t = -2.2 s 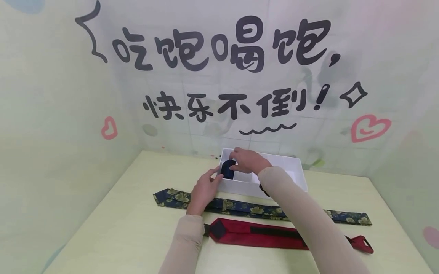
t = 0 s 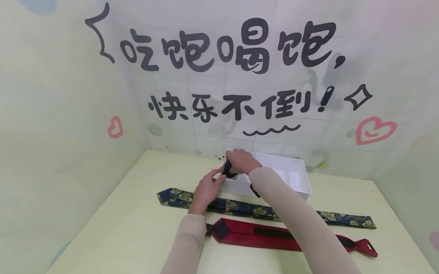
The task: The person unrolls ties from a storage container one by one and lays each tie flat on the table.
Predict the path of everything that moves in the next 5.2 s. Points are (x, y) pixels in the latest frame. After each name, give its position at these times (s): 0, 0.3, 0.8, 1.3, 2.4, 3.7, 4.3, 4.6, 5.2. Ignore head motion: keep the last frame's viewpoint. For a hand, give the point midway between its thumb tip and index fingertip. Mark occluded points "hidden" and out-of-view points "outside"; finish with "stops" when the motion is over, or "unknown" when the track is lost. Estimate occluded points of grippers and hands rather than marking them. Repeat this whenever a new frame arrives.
navy blue tie: (229, 168) (229, 165) (235, 163) (247, 165) (259, 244) (256, 257) (258, 258) (259, 259) (262, 260)
left hand: (218, 171) (218, 170) (218, 171) (218, 171) (219, 171) (218, 191) (233, 250) (241, 257) (244, 259)
right hand: (224, 166) (224, 162) (230, 159) (238, 160) (249, 239) (245, 255) (248, 259) (249, 261) (253, 260)

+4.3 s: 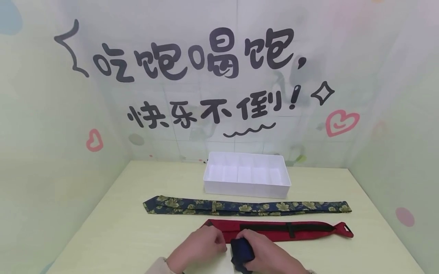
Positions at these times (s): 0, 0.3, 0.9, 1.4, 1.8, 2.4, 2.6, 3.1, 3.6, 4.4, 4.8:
navy blue tie: (242, 253) (243, 253) (245, 254) (247, 254) (246, 253) (244, 256) (243, 258) (244, 260) (241, 260) (243, 262) (247, 261)
left hand: (219, 248) (226, 253) (229, 255) (229, 260) (230, 255) (227, 255) (226, 255) (225, 258) stops
right hand: (233, 254) (233, 256) (237, 255) (238, 256) (238, 257) (231, 255) (232, 259) (235, 261) (237, 264) (236, 267) (243, 264)

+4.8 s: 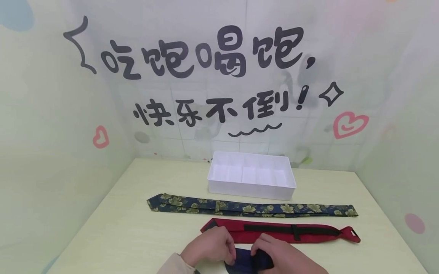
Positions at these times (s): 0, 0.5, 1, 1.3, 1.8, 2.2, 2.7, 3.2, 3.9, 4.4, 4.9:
navy blue tie: (250, 262) (257, 263) (262, 263) (259, 263) (262, 263) (265, 264) (267, 264) (270, 264) (272, 265) stops
right hand: (246, 265) (261, 267) (271, 266) (268, 268) (269, 266) (274, 271) (279, 268) (291, 266) (290, 268) outside (296, 267)

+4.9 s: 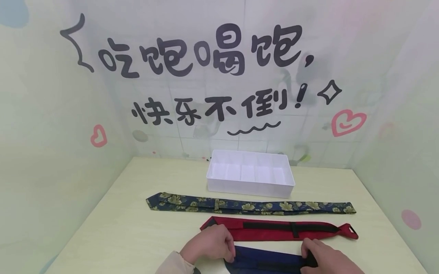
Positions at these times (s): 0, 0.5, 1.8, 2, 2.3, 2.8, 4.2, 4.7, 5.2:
navy blue tie: (273, 263) (280, 263) (284, 264) (287, 264) (289, 264) (289, 264) (287, 261) (282, 260) (283, 260)
left hand: (227, 257) (227, 257) (227, 257) (227, 257) (227, 257) (227, 257) (207, 257) (201, 256) (200, 255)
right hand: (295, 264) (313, 261) (326, 262) (332, 261) (339, 265) (336, 266) (353, 257) stops

